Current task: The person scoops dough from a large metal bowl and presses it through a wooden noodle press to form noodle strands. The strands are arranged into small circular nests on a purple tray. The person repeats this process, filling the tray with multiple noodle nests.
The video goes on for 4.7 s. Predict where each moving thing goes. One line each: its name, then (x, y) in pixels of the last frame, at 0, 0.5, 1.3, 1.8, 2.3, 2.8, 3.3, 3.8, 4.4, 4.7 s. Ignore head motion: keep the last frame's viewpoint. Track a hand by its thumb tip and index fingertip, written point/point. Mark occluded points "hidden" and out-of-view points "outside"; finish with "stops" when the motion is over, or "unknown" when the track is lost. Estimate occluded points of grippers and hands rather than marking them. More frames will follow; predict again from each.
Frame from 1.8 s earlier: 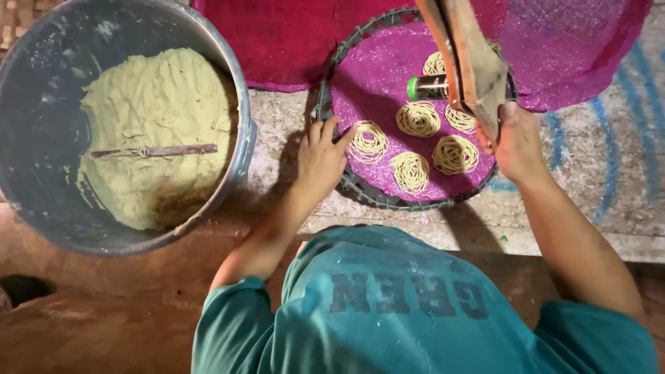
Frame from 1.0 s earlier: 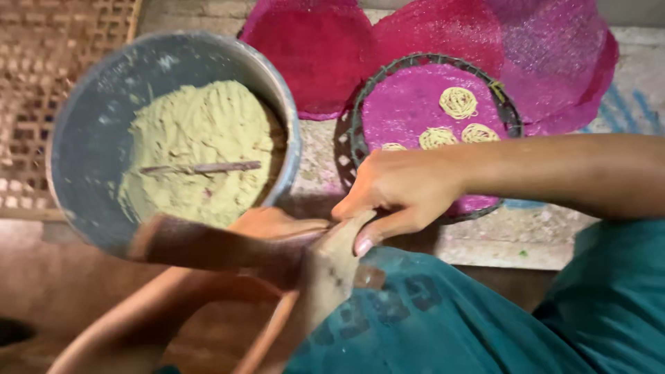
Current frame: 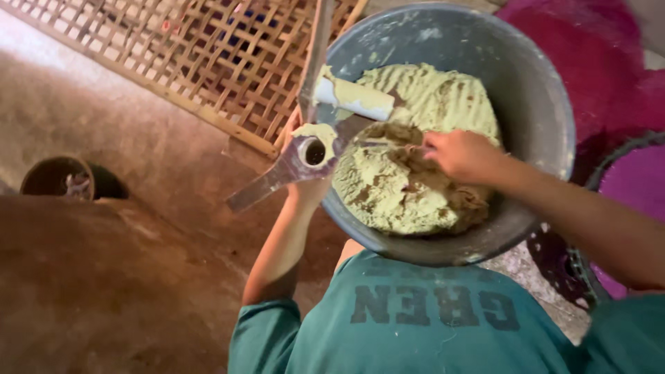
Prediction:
wooden noodle press: (315, 140) (308, 136) (399, 145) (402, 124) (406, 135) (416, 137) (424, 100) (443, 89) (598, 180) outside
flat dough scraper stick: (400, 146) (426, 149) (482, 153) (517, 150) (520, 160) (511, 161) (500, 85) (493, 138) (469, 170) (456, 186)
left hand: (338, 141)/(317, 117) (333, 137)/(300, 104) (411, 174)/(406, 130) (418, 157)/(410, 116) (433, 155)/(425, 111) (437, 132)/(439, 78) (439, 94)/(441, 55) (455, 103)/(461, 67) (535, 215)/(555, 196) outside
right hand: (424, 159)/(427, 150) (385, 131)/(392, 130) (524, 161)/(504, 152) (584, 179)/(567, 166) (589, 178)/(571, 169) (583, 185)/(571, 177) (542, 161)/(551, 111) (505, 163)/(505, 133) outside outside

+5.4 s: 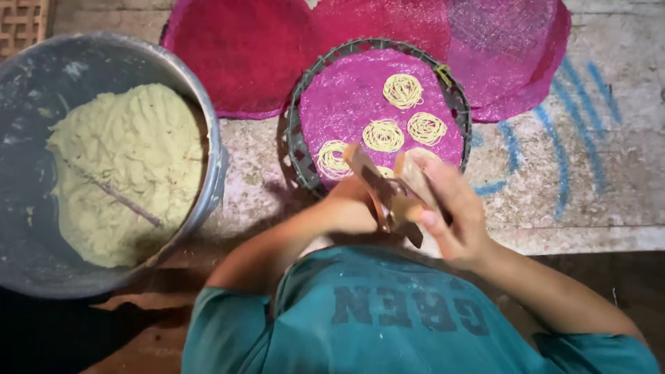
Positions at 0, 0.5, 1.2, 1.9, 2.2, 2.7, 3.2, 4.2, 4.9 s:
wooden noodle press: (400, 197) (446, 123) (365, 134) (358, 93) (346, 101) (357, 77) (375, 61) (505, 95) (521, 88)
round basket tray with purple liner: (379, 123) (376, 129) (366, 105) stops
noodle nest: hidden hidden hidden (323, 125) (323, 125) (323, 125) (323, 125) (338, 126) hidden
left hand: (403, 225)/(404, 204) (315, 104)/(296, 76) (250, 76)/(303, 37) (255, 41)/(273, 43) (236, 44)/(258, 45) (261, 45)/(296, 37) (317, 134)/(315, 106) (342, 143)/(341, 120) (192, 131)/(197, 131)
right hand: (429, 217)/(427, 170) (461, 177)/(420, 168) (424, 148)/(399, 186) (402, 108)/(412, 145) (394, 114)/(405, 157) (395, 92)/(399, 119) (409, 85)/(404, 108) (537, 148)/(477, 131) (550, 141)/(486, 123)

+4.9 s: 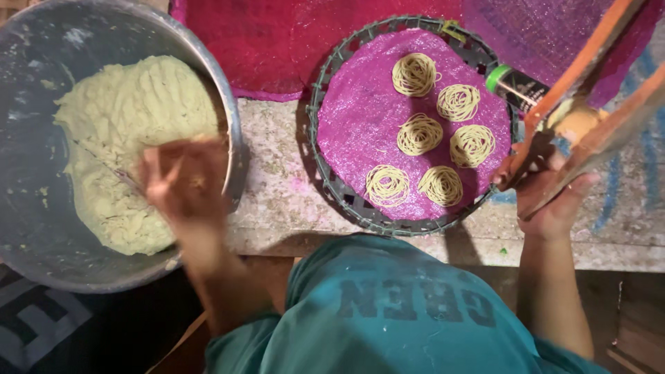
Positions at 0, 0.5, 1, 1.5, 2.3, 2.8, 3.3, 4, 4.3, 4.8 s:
wooden noodle press: (569, 119) (401, 136) (377, 122) (372, 123) (354, 89) (434, 70) (380, 82) (361, 83) (361, 47) (382, 28)
left hand: (214, 145)/(218, 145) (290, 71)/(339, 57) (282, 85)/(304, 86) (265, 79)/(292, 80) (323, 138)/(318, 106) (342, 142)/(331, 104) (281, 23)/(308, 41) (263, 29)/(287, 44) outside/(280, 6) outside
right hand: (599, 182)/(524, 151) (445, 142)/(437, 183) (415, 131)/(432, 160) (409, 126)/(429, 161) (391, 109)/(395, 124) (470, 95)/(439, 117) (415, 91)/(424, 120) (398, 81)/(414, 115) (402, 51)/(421, 88) (425, 35)/(443, 72)

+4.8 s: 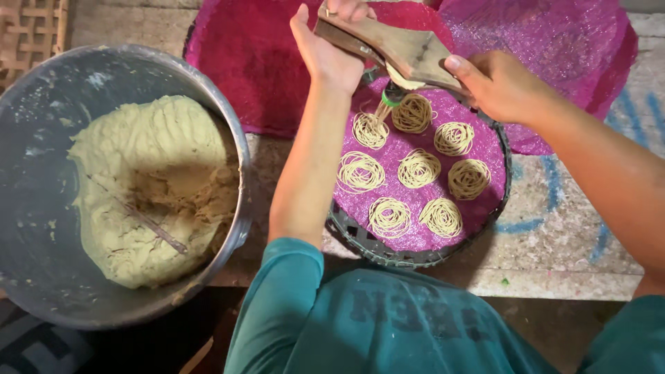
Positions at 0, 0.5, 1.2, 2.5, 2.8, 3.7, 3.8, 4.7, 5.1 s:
wooden noodle press: (407, 57) (424, 47) (547, 115) (492, 238) (418, 238) (475, 234) (476, 233) (479, 225) (610, 206)
noodle nest: (370, 130) (370, 130) (387, 143) hidden hidden hidden hidden hidden hidden
left hand: (305, 8)/(337, 15) (368, 73)/(390, 78) (388, 153)/(392, 120) (344, 288)/(306, 225) (379, 304)/(411, 289) (426, 286)/(455, 293) (428, 287)/(459, 289) (287, 243)/(256, 186) (156, 158)/(102, 117)
right hand: (451, 64)/(469, 99) (466, 62)/(471, 94) (585, 155)/(529, 169) (466, 290)/(452, 321) (399, 273)/(392, 320) (446, 261)/(427, 307) (449, 260)/(429, 306) (465, 253)/(434, 296) (585, 238)/(501, 256)

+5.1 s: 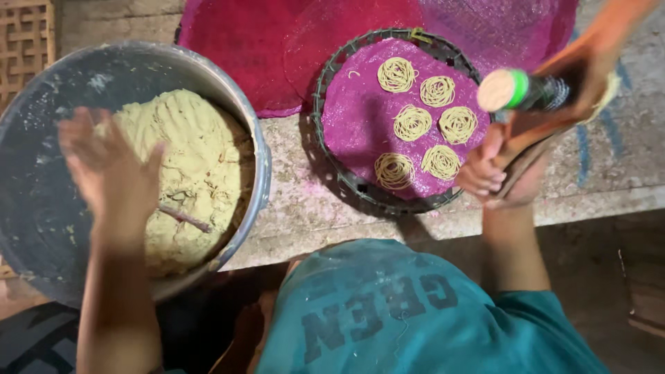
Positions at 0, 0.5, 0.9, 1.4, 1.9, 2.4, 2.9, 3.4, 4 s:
wooden noodle press: (572, 88) (516, 98) (218, 121) (219, 264) (160, 225) (297, 178) (220, 162) (16, 171) outside
flat dough scraper stick: (171, 213) (171, 213) (171, 213) (171, 213) (171, 213) (171, 213) (171, 213) (171, 213) (154, 171)
left hand: (159, 143)/(99, 110) (165, 145)/(152, 124) (197, 104)/(186, 87) (233, 250)/(257, 230) (161, 233)/(188, 190) (297, 218)/(309, 208) (231, 200)/(210, 159) (70, 189)/outside outside
right hand: (558, 126)/(493, 157) (541, 150)/(461, 166) (222, 233)/(220, 202) (260, 284)/(263, 236) (325, 353)/(352, 322) (390, 145)/(370, 123) (302, 134)/(289, 126) (63, 179)/(44, 170) (155, 189)/(170, 168)

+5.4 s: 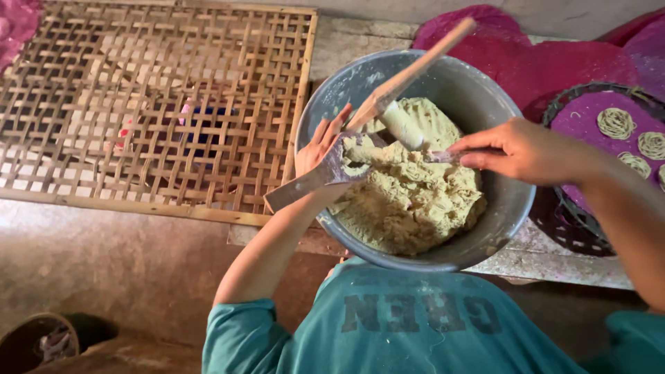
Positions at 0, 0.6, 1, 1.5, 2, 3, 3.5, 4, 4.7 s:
wooden noodle press: (351, 151) (333, 126) (340, 126) (363, 155) (341, 147) (376, 145) (370, 147) (343, 94) (308, 85)
flat dough scraper stick: (428, 158) (390, 172) (404, 221) (445, 162) (418, 157) (405, 157) (389, 168) (381, 176) (400, 183)
left hand: (359, 151)/(355, 114) (341, 138)/(319, 98) (342, 134)/(335, 113) (363, 162)/(366, 118) (367, 167)/(353, 130) (399, 168)/(388, 115) (373, 150)/(373, 112) (342, 105)/(333, 73) (332, 100)/(326, 80)
right hand: (461, 167)/(443, 154) (432, 197)/(412, 176) (422, 233)/(417, 227) (479, 174)/(463, 163) (492, 165)/(466, 151) (420, 164)/(414, 148) (429, 177)/(418, 162) (406, 191)/(395, 162) (417, 199)/(403, 182)

